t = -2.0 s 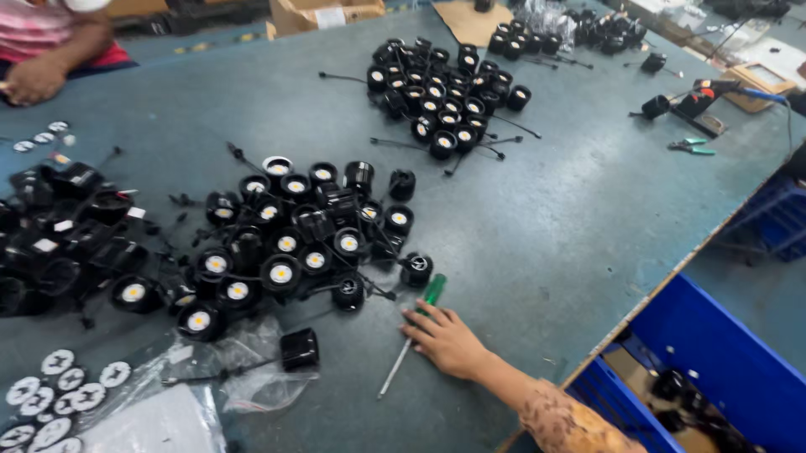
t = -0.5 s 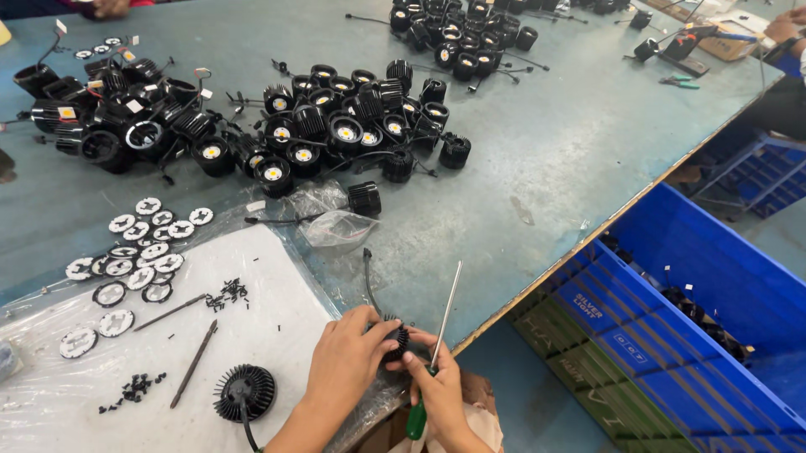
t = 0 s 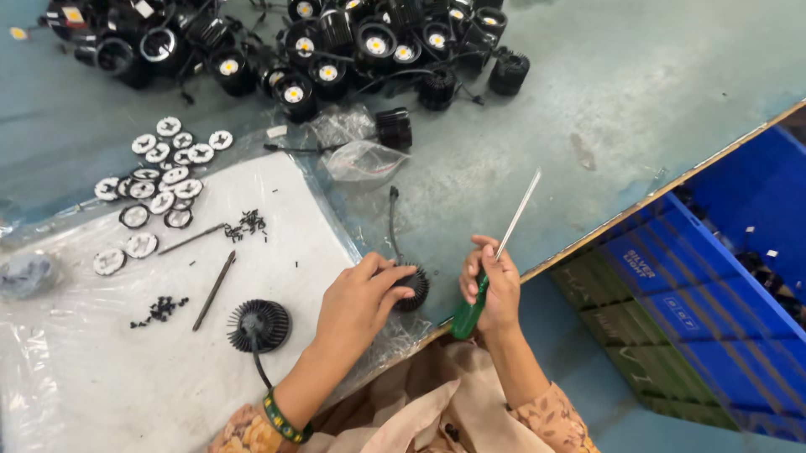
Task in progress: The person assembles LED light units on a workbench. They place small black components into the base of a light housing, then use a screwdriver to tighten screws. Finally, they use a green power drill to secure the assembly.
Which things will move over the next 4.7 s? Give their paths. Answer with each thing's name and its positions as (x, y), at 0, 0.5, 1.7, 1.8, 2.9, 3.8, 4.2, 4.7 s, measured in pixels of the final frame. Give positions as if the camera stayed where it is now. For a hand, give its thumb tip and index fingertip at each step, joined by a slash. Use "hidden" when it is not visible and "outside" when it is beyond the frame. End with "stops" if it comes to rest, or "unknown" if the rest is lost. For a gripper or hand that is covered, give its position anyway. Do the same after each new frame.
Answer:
green-handled screwdriver: (496, 258) (439, 261) (521, 259) (568, 285) (539, 266) (541, 279) (550, 274) (501, 262)
small round black cap: hidden (391, 284) (414, 286) (416, 287) (420, 285) (413, 291) stops
left hand: (410, 293)/(411, 271) (390, 294)/(396, 272) (416, 300)/(413, 272) (419, 301)/(415, 274) (425, 299)/(423, 273) (411, 307)/(415, 280) (409, 311)/(406, 283) (418, 309)/(418, 276)
right hand: (490, 248)/(476, 241) (419, 290)/(414, 265) (510, 251)/(471, 276) (549, 269)/(494, 286) (552, 254)/(501, 263) (529, 272)/(497, 288) (544, 265)/(501, 282) (472, 260)/(452, 276)

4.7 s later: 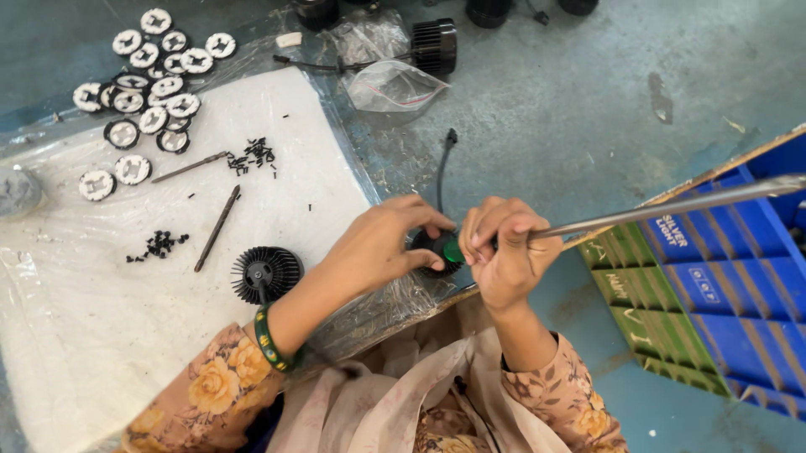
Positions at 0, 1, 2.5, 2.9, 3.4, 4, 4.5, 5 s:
green-handled screwdriver: (554, 232) (690, 307) (477, 251) (476, 243) (645, 269) (579, 257) (606, 264) (667, 292)
small round black cap: (441, 249) (454, 246) (419, 249) (427, 250) (445, 248) (453, 248) stops
left hand: (442, 268)/(445, 231) (450, 260)/(456, 236) (412, 258)/(415, 237) (426, 266)/(423, 240) (445, 264)/(436, 239) (458, 265)/(456, 237) stops
right hand: (521, 226)/(489, 239) (663, 306)/(710, 277) (441, 276)/(450, 242) (441, 276)/(450, 243) (672, 282)/(587, 285) (548, 256)/(528, 268) (627, 235)/(579, 266) (664, 262)/(596, 276)

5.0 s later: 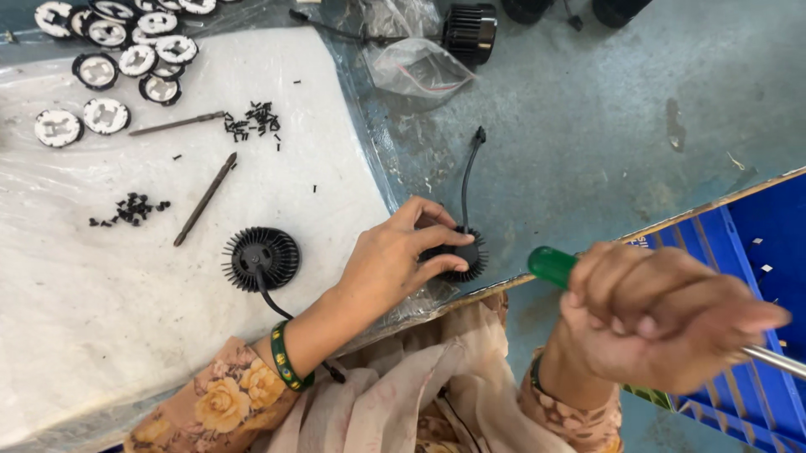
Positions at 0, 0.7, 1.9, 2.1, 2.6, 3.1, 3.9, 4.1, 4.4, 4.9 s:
green-handled screwdriver: (686, 327) (692, 334) (613, 256) (643, 268) (599, 260) (583, 252) (481, 261) (482, 259) (492, 256) (502, 257)
black finned light housing with cable: (456, 254) (453, 255) (452, 254) (451, 255) (449, 256) (446, 259) (437, 251) stops
small round black cap: (466, 253) (464, 251) (457, 251) (458, 252) (454, 252) (448, 254) (437, 248) (441, 248) (443, 248) (450, 245)
left hand: (464, 269)/(466, 242) (461, 266)/(462, 242) (452, 265)/(457, 241) (453, 264)/(456, 239) (450, 262)/(454, 237) (444, 271)/(449, 237) (429, 262)/(440, 232) (435, 262)/(439, 237) (440, 260)/(441, 235) (427, 222)/(440, 205)
right hand: (687, 297)/(612, 301) (719, 309)/(635, 316) (656, 242)/(593, 280) (610, 239)/(564, 263) (584, 206)/(535, 252) (522, 247)/(523, 241) (436, 283)/(457, 234) (435, 284)/(457, 234) (438, 282)/(462, 234) (457, 269)/(460, 251)

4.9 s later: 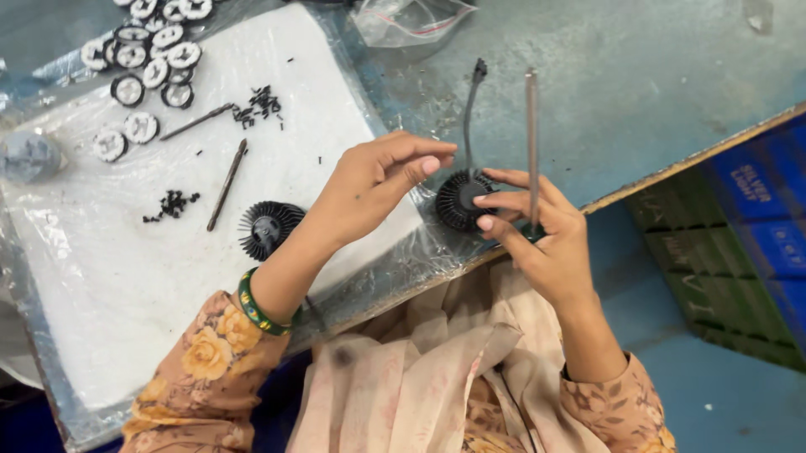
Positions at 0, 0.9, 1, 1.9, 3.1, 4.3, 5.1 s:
green-handled screwdriver: (534, 201) (602, 191) (607, 192) (595, 184) (496, 194) (504, 184) (719, 203)
black finned light housing with cable: (465, 203) (510, 194) (516, 194) (511, 203) (459, 206) (453, 207) (473, 205)
small round black cap: (474, 196) (529, 187) (539, 187) hidden (452, 202) (447, 205) (483, 201)
left hand: (438, 172)/(453, 154) (511, 232)/(502, 165) (514, 231)/(503, 164) (513, 207)/(513, 179) (451, 218)/(463, 187) (454, 229)/(453, 192) (488, 222)/(487, 195)
right hand: (486, 222)/(486, 201) (540, 196)/(535, 188) (554, 196)/(543, 174) (555, 202)/(539, 186) (459, 239)/(471, 184) (462, 241)/(475, 194) (785, 224)/(630, 221)

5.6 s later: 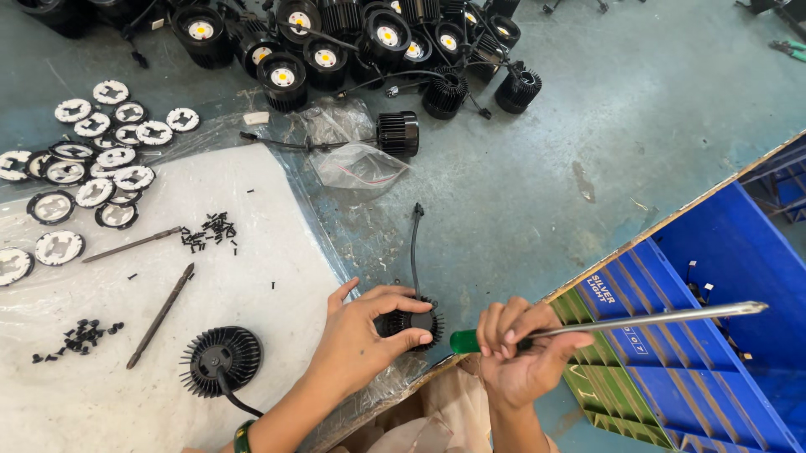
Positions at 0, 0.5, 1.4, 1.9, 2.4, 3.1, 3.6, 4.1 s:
green-handled screwdriver: (567, 330) (552, 329) (535, 328) (535, 330) (589, 330) (587, 318) (706, 285) (553, 304)
right hand: (591, 343)/(514, 341) (569, 343)/(501, 339) (551, 339)/(488, 336) (548, 344)/(485, 337) (648, 358)/(540, 338) (634, 338)/(535, 334) (790, 317)/(699, 305) (563, 286)/(515, 327)

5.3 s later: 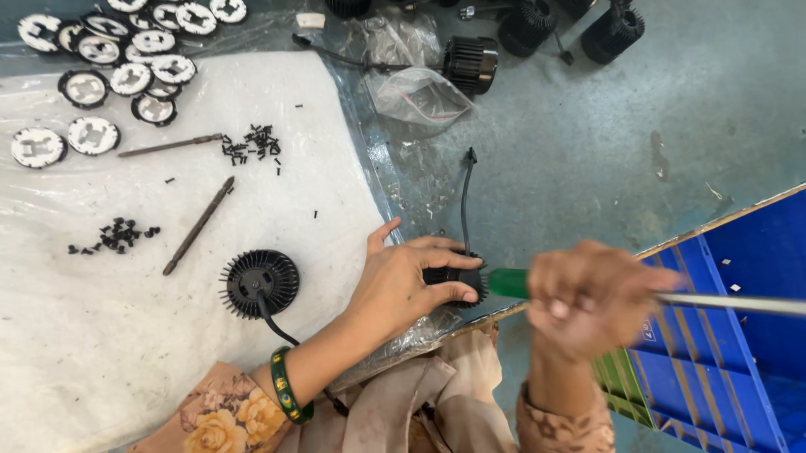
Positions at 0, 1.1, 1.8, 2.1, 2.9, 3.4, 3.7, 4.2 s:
green-handled screwdriver: (636, 297) (612, 294) (618, 296) (600, 303) (711, 354) (636, 302) (565, 239) (515, 230)
small round black cap: (469, 279) (466, 278) (464, 277) (462, 276) (466, 278) (465, 276) (443, 226) hidden
left hand: (475, 300)/(473, 269) (475, 298)/(473, 269) (472, 297)/(470, 267) (475, 298)/(473, 265) (471, 297)/(469, 266) (471, 298)/(469, 266) (448, 238)/(452, 220) (439, 228)/(451, 216)
right hand: (670, 285)/(597, 316) (634, 290)/(582, 311) (628, 284)/(564, 310) (614, 288)/(549, 308) (748, 332)/(650, 345) (652, 291)/(581, 308) (545, 251)/(542, 239) (511, 246)/(501, 228)

